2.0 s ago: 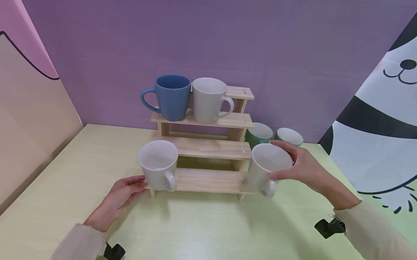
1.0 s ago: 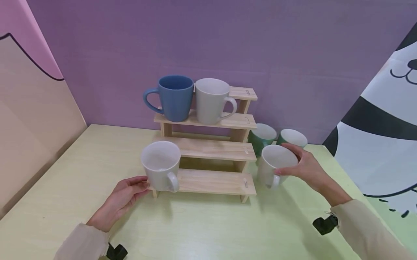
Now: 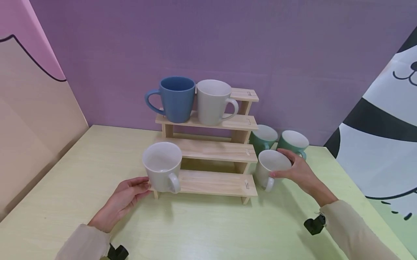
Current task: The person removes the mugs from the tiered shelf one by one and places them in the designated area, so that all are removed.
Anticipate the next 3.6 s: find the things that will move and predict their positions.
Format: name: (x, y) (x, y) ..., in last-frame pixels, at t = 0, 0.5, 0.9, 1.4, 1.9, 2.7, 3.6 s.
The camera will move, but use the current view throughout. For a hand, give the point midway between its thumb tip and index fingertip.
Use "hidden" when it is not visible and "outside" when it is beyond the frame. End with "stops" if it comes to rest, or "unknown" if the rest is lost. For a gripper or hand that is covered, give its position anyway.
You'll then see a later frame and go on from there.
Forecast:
right hand: (279, 160) (280, 160) (280, 158) (280, 157) (279, 158) (282, 145) (268, 130)

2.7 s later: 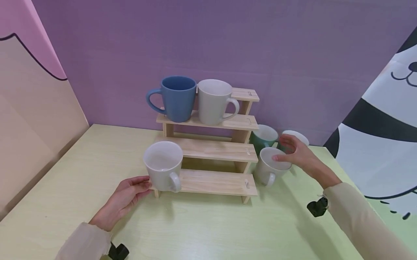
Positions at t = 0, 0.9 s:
right hand: (282, 145) (268, 130)

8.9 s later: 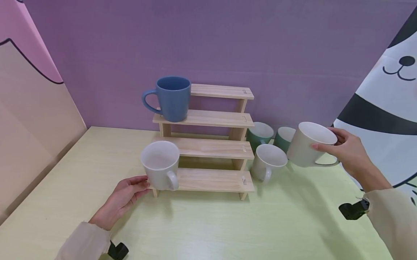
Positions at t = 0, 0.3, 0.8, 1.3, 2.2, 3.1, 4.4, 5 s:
white mug: (311, 144) (312, 149) (310, 157) (308, 163) (303, 167) (302, 167) (298, 170) (298, 170)
right hand: (320, 138) (321, 142) (320, 151) (318, 157) (313, 160) (313, 162) (316, 146) (294, 138)

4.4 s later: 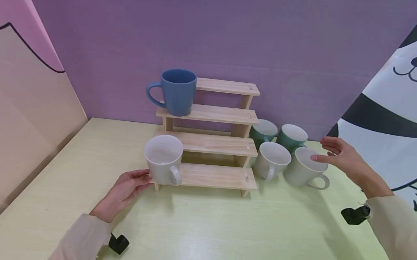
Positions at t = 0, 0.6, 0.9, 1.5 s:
right hand: (321, 146) (299, 138) (288, 137) (268, 134)

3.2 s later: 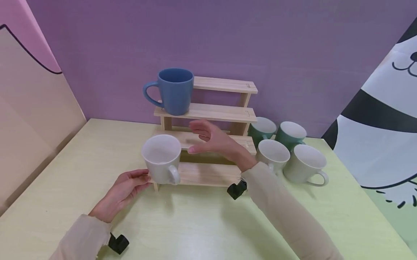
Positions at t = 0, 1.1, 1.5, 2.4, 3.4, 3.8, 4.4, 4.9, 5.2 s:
white mug: (162, 159) (162, 158) (163, 158) (168, 160) (206, 163) (223, 166) (247, 170) (260, 175) (261, 175)
right hand: (196, 136) (174, 147) (173, 148) (177, 150) (217, 153) (233, 156) (256, 160) (268, 165) (270, 165)

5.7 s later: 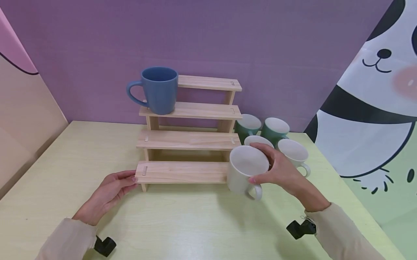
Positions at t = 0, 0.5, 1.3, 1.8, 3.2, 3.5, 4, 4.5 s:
white mug: (248, 170) (247, 170) (248, 171) (257, 174) (294, 187) (301, 190) (306, 193) (308, 194)
right hand: (255, 160) (255, 160) (256, 161) (265, 164) (302, 177) (309, 179) (314, 182) (317, 183)

